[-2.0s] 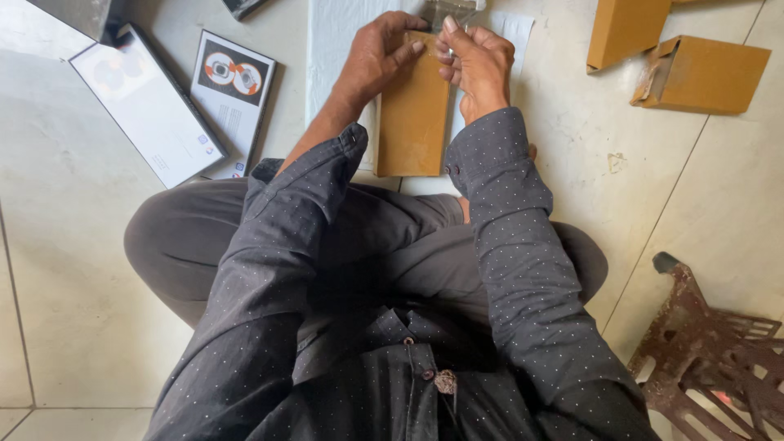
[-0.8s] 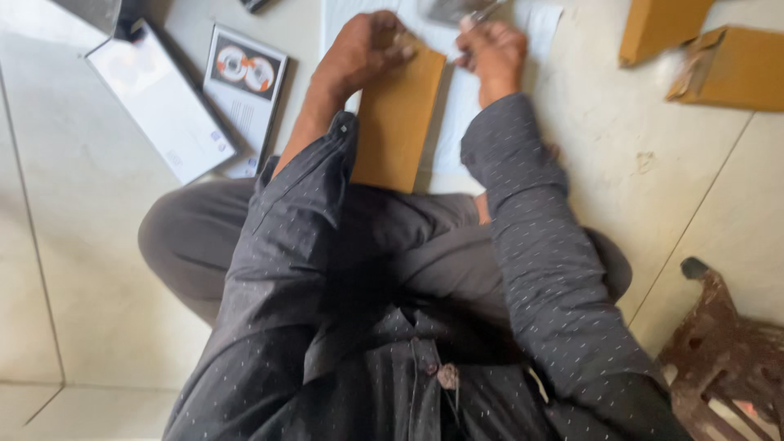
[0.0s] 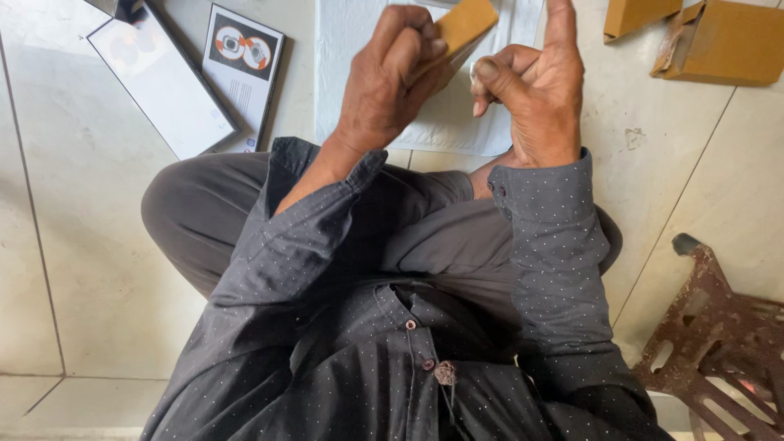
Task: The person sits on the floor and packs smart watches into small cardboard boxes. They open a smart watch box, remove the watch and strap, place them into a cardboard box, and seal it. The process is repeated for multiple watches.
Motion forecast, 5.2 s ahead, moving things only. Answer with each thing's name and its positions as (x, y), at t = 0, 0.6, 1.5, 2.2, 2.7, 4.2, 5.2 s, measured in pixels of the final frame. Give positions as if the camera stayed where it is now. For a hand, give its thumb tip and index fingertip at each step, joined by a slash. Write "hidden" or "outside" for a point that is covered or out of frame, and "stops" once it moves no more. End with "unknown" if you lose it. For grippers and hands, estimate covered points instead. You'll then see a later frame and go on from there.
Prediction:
brown cardboard box: (451, 39) (453, 53) (473, 65) (489, 114) (479, 122) (462, 76) (421, 84)
piece of clear tape: (475, 74) (459, 70) hidden hidden hidden hidden hidden
left hand: (450, 64)/(430, 50) (451, 80)/(428, 30) (441, 115)/(493, 40) (535, 69)/(507, 64) (525, 88)/(486, 69) (395, 21)/outside (406, 59)/(384, 25)
right hand: (479, 63)/outside (462, 59)/outside (465, 83)/(534, 24) (489, 86)/(497, 83) (498, 91)/(493, 83) (558, 63)/(515, 75) (435, 73)/(487, 50)

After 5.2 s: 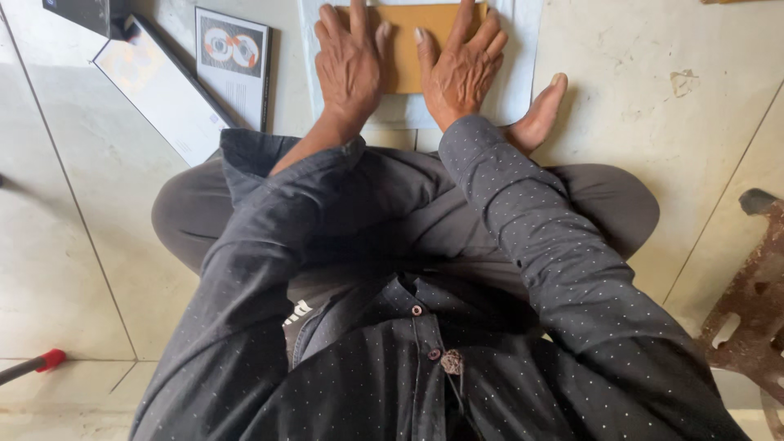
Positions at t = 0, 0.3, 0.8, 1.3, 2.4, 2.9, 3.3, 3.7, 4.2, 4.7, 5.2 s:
brown cardboard box: (407, 49) (416, 37) (395, 48) (401, 47) (408, 40) (416, 36) (429, 56) (420, 69) (415, 39) (431, 37) (409, 44)
left hand: (386, 26)/outside (390, 23)/(364, 2) (349, 5)/(344, 21) (360, 11)/(342, 12) outside/(339, 7) (397, 22)/outside (400, 120)/(392, 5) (353, 36)/outside (375, 95)/(345, 53) (356, 80)/(357, 60) (355, 66)/(348, 52)
right hand: (420, 34)/outside (405, 22)/outside (438, 12)/(463, 15) (429, 9)/(460, 7) outside (412, 43)/outside (448, 109)/(454, 5) (484, 28)/outside (431, 45)/outside (370, 82)/(367, 24) (402, 76)/(440, 11)

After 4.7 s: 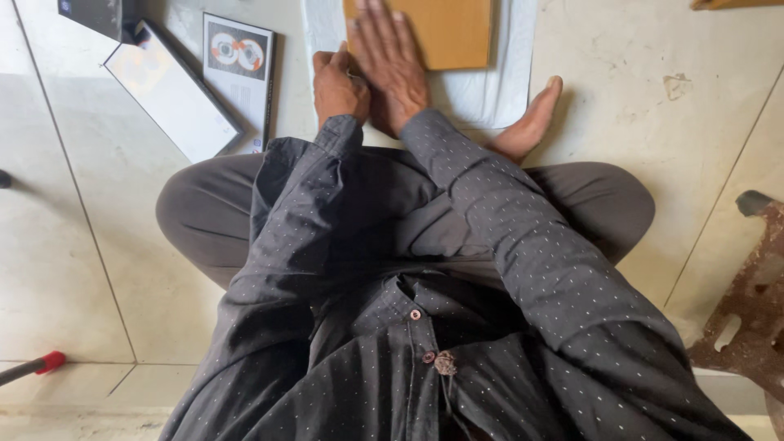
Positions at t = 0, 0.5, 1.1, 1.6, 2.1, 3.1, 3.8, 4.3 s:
brown cardboard box: (426, 29) (405, 36) (440, 30) (484, 21) (479, 24) (465, 24) (438, 35) (432, 40)
left hand: (351, 72)/(352, 52) (350, 57)/(343, 43) (372, 48)/(362, 47) (404, 53)/(385, 4) (385, 28)/(405, 3) (355, 4)/(372, 19) (377, 7)/(360, 10) (369, 5)/(353, 11)
right hand: (366, 74)/(363, 15) (397, 68)/(436, 3) (449, 57)/(524, 6) outside outside outside outside outside/(512, 4)

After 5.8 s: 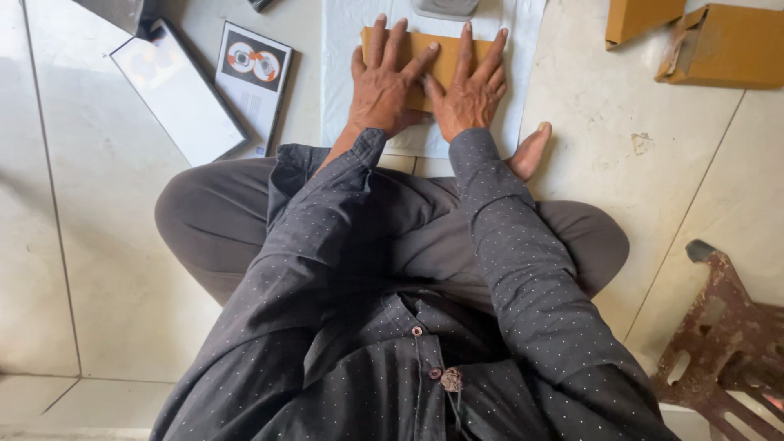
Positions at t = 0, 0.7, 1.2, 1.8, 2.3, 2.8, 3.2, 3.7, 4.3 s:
brown cardboard box: (429, 70) (395, 86) outside hidden hidden hidden hidden hidden hidden
white smart watch box with moulded tray: (178, 94) (178, 94) (178, 94) (178, 94) (178, 94) (178, 94) (178, 94) (158, 59) (341, 48)
white smart watch box with watch picture: (250, 88) (250, 88) (250, 88) (250, 88) (250, 88) (250, 88) (248, 77) (261, 74) (261, 74)
left hand: (418, 123)/(435, 47) (377, 89)/(315, 75) outside outside (393, 89)/(389, 59) (298, 61)/outside (263, 74)/(223, 11) (194, 50)/(127, 90) (376, 45)/(292, 5)
right hand: (425, 78)/(472, 22) (425, 112)/(431, 105) (401, 130)/(403, 109) (401, 105)/(417, 86) (398, 109)/(417, 94) (403, 102)/(419, 84) (400, 110)/(419, 90) (404, 112)/(421, 92) (408, 78)/(404, 63)

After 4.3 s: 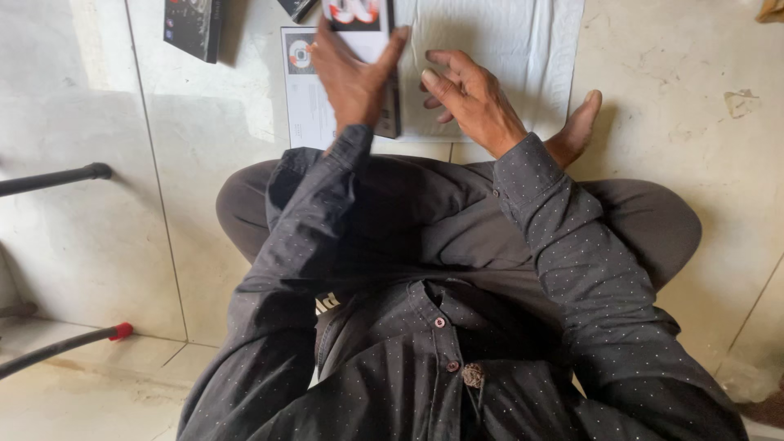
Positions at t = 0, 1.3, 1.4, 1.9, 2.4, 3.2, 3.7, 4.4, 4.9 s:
white smart watch box with moulded tray: (364, 55) (457, 68) (459, 70) (451, 73) (436, 72) (443, 87) (448, 82) (463, 75) (453, 77)
white smart watch box with watch picture: (310, 86) (294, 82) (295, 72) (276, 4) (266, 1) stops
black smart watch box lid: hidden hidden hidden hidden hidden hidden hidden (427, 74) (408, 75)
left hand: (403, 42)/(322, 18) (324, 84)/(259, 43) (313, 82)/(254, 28) (355, 14)/outside (416, 53)/(419, 46) (429, 53)/(429, 42) (439, 65)/(434, 55) (436, 49)/(410, 18) (415, 45)/(408, 15)
right hand: (429, 76)/(431, 57) (455, 62)/(468, 27) (457, 60)/(468, 24) (444, 77)/(473, 22) (423, 97)/(475, 21) (440, 77)/(468, 36) (445, 81)/(486, 8) (457, 76)/(448, 50) (472, 71)/(468, 55)

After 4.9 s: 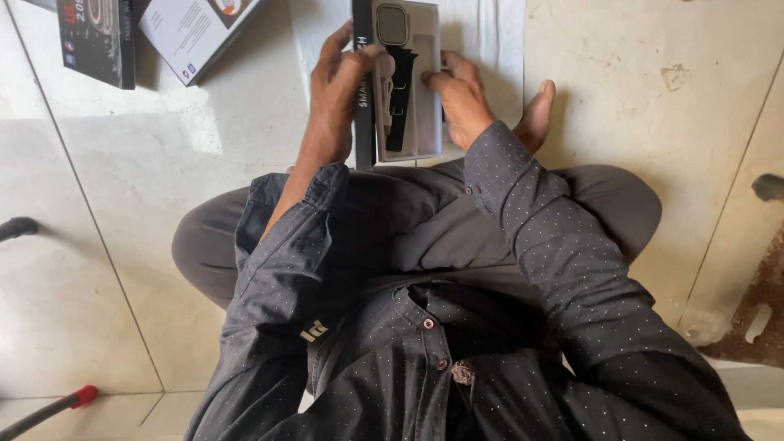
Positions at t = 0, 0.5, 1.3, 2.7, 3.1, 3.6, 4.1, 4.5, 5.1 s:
white smart watch box with moulded tray: (409, 81) (412, 92) (395, 78) (205, 54) (227, 53) (239, 59) (353, 73) (371, 83) (365, 83)
black smart watch box lid: (364, 83) (337, 71) (316, 69) (254, 87) stops
smart watch body: (392, 25) (393, 35) hidden (375, 43) (378, 42) (407, 64) (401, 40) (406, 37) (451, 44)
black watch strap with buckle: (399, 88) (449, 28) (449, 28) (449, 28) (449, 28) (449, 28) hidden hidden hidden
plain black ribbed watch strap: (397, 120) (472, 76) (472, 76) (472, 76) (472, 76) hidden hidden hidden hidden
white charging cable: (386, 92) (437, 67) (437, 67) (437, 67) (437, 67) (437, 67) (437, 67) hidden hidden
left hand: (368, 57)/(356, 25) (308, 32)/(330, 22) (287, 32)/(304, 27) (107, 31)/(115, 2) (107, 24)/(144, 19) (117, 21)/(154, 15) (312, 19)/(318, 44) (321, 14)/(336, 43) (316, 17)/(332, 37)
right hand: (427, 74)/(420, 57) (421, 86)/(390, 111) (421, 77)/(429, 35) (391, 75)/(378, 29) (380, 61)/(374, 16) (403, 58)/(406, 42) outside/(417, 12) outside/(420, 7) outside/(421, 12)

